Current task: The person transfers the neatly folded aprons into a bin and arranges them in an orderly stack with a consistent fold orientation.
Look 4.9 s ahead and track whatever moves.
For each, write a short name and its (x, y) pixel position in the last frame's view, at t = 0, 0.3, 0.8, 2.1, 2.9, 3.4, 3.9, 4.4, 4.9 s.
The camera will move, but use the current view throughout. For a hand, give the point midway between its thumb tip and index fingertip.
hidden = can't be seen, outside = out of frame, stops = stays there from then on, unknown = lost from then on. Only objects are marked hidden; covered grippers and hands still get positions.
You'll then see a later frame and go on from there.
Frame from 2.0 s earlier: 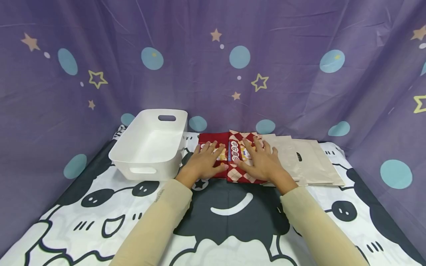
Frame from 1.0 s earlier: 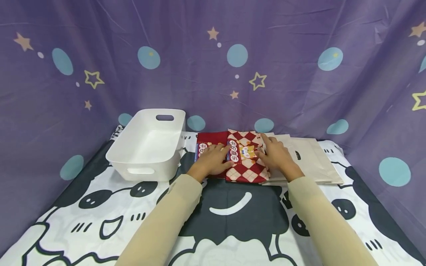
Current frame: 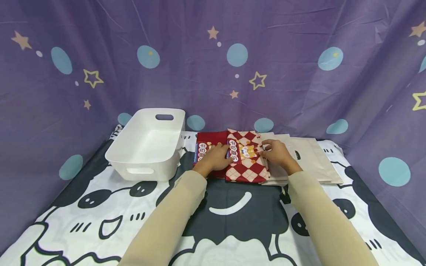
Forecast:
red and cream checkered folded apron: (246, 157) (246, 157) (246, 156) (243, 149) (241, 138) (235, 133) (228, 126) (219, 121) (208, 120)
left hand: (226, 152) (226, 151) (225, 152) (220, 144) (216, 134) (210, 129) (202, 122) (193, 117) (183, 115)
right hand: (256, 148) (256, 150) (256, 150) (255, 141) (252, 132) (247, 127) (240, 120) (232, 115) (222, 114)

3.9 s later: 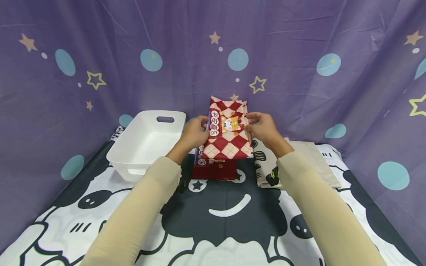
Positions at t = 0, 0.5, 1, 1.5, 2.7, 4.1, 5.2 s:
red and cream checkered folded apron: (228, 129) (220, 123) (209, 122) (200, 121) (178, 122) (160, 127) (159, 149)
left hand: (203, 125) (195, 119) (185, 117) (176, 116) (153, 116) (137, 119) (135, 126)
right hand: (241, 122) (232, 117) (222, 117) (214, 116) (192, 118) (172, 128) (171, 131)

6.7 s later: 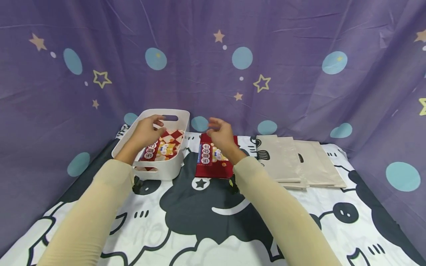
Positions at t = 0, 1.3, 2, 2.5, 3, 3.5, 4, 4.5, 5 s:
left hand: (160, 123) (198, 126) (211, 141) (207, 151) (205, 158) (206, 159) (211, 160) (211, 159) (202, 154)
right hand: (204, 125) (230, 132) (230, 138) (225, 146) (220, 155) (221, 159) (226, 160) (227, 160) (231, 155)

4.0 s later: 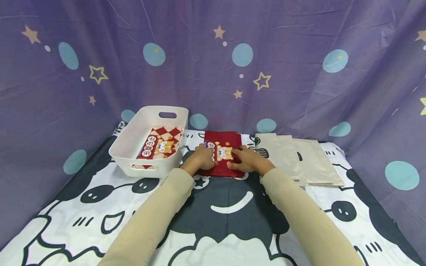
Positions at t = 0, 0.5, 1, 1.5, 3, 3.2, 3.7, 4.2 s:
dark red folded apron with cartoon print: (222, 154) (223, 154) (223, 154) (223, 154) (223, 152) (223, 151) (226, 143) (228, 137)
left hand: (210, 158) (210, 158) (201, 152) (199, 155) (202, 150) (202, 149) (204, 143) (204, 135)
right hand: (225, 159) (227, 159) (230, 154) (235, 151) (233, 151) (233, 148) (238, 140) (241, 133)

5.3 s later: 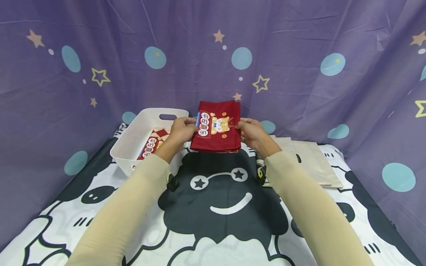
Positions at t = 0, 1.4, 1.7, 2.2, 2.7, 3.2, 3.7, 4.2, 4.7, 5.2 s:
dark red folded apron with cartoon print: (217, 126) (188, 125) (182, 124) (175, 123) (168, 124) (162, 128) (158, 133) (159, 146) stops
left hand: (193, 125) (163, 124) (157, 123) (150, 122) (142, 123) (137, 125) (135, 130) (141, 131) (151, 129) (165, 127)
right hand: (231, 123) (203, 122) (197, 121) (189, 119) (180, 121) (176, 125) (177, 127) (183, 126) (191, 123) (199, 124)

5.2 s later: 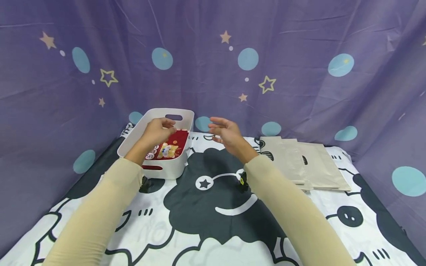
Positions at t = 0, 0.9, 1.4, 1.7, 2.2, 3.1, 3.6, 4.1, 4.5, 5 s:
left hand: (171, 127) (198, 127) (212, 135) (221, 140) (230, 143) (242, 151) (249, 154) (254, 156) (258, 164) (260, 163)
right hand: (205, 124) (232, 132) (247, 134) (258, 135) (273, 139) (288, 149) (289, 153) (291, 156) (286, 161) (285, 163)

